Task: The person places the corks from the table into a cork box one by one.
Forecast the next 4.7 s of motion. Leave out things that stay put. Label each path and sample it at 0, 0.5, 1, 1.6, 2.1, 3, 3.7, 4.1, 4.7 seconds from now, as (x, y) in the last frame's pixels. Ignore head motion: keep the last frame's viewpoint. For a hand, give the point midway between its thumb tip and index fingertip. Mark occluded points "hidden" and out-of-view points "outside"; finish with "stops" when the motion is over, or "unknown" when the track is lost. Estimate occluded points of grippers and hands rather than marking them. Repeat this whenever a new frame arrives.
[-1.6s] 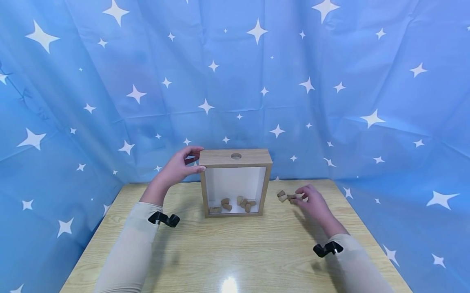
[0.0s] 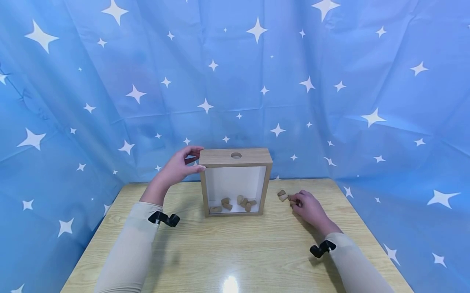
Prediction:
brown cork: (296, 202) (294, 200) (292, 196) (290, 188) (288, 181) (286, 162) (274, 150) (259, 149) (243, 150)
right hand: (297, 203) (298, 202) (297, 196) (293, 188) (292, 181) (293, 162) (283, 150) (268, 150) (252, 150)

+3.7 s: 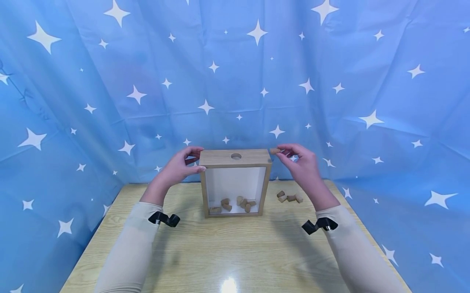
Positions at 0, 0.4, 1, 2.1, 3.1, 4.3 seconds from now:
brown cork: (274, 151) (259, 150) (242, 151) hidden (237, 206) (237, 206)
right hand: (282, 151) (268, 151) (252, 151) (248, 151) (286, 160) (303, 188)

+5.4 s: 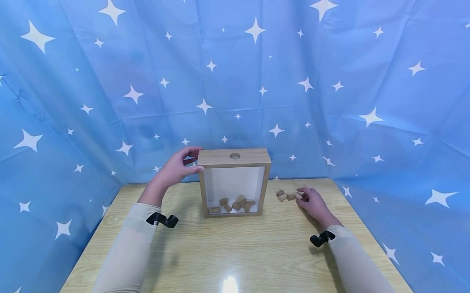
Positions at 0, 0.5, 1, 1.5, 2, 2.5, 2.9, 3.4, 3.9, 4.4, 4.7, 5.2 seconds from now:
light tan cork: (300, 196) (300, 197) (303, 194) (301, 190) (298, 183) (296, 178) (295, 172) (292, 162) (284, 151) (272, 147) (262, 148) (251, 149)
right hand: (303, 196) (303, 197) (306, 194) (304, 190) (300, 184) (299, 179) (299, 173) (296, 163) (289, 152) (276, 148) (268, 150) (259, 152)

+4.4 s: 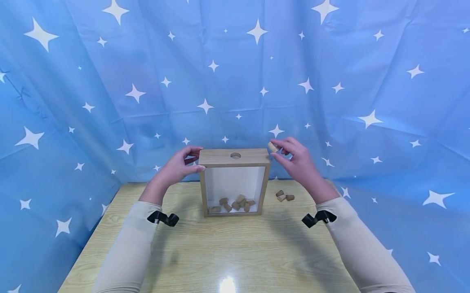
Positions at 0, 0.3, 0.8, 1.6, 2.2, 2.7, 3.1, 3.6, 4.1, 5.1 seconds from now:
light tan cork: (272, 147) (263, 148) (252, 149) (239, 154) (254, 204) stops
right hand: (276, 149) (268, 150) (260, 152) (247, 152) (243, 154) (266, 154) (293, 162) (299, 181) (298, 191) (295, 196)

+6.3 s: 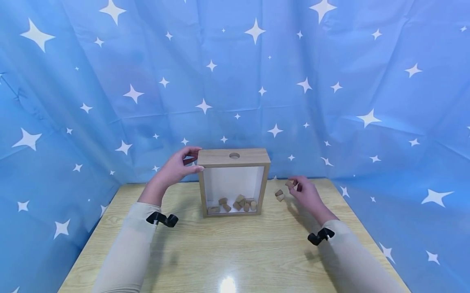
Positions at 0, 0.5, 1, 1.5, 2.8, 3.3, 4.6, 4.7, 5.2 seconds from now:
brown cork: (289, 184) (289, 176) (287, 168) (285, 160) (260, 150) (246, 151) (219, 198) stops
right hand: (294, 185) (294, 176) (293, 169) (291, 162) (268, 152) (254, 151) (242, 153) (243, 153) (263, 151)

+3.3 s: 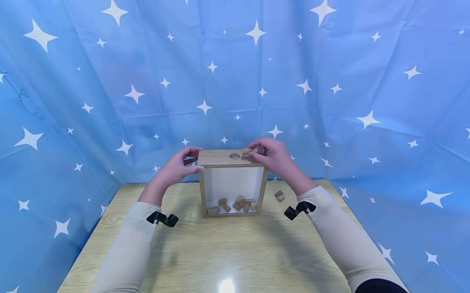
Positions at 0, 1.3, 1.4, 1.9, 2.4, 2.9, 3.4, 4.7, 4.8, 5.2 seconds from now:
brown cork: (247, 151) (220, 197) stops
right hand: (254, 152) (242, 153) (243, 153) (263, 152) (286, 167) (291, 187) (287, 195) (284, 201) stops

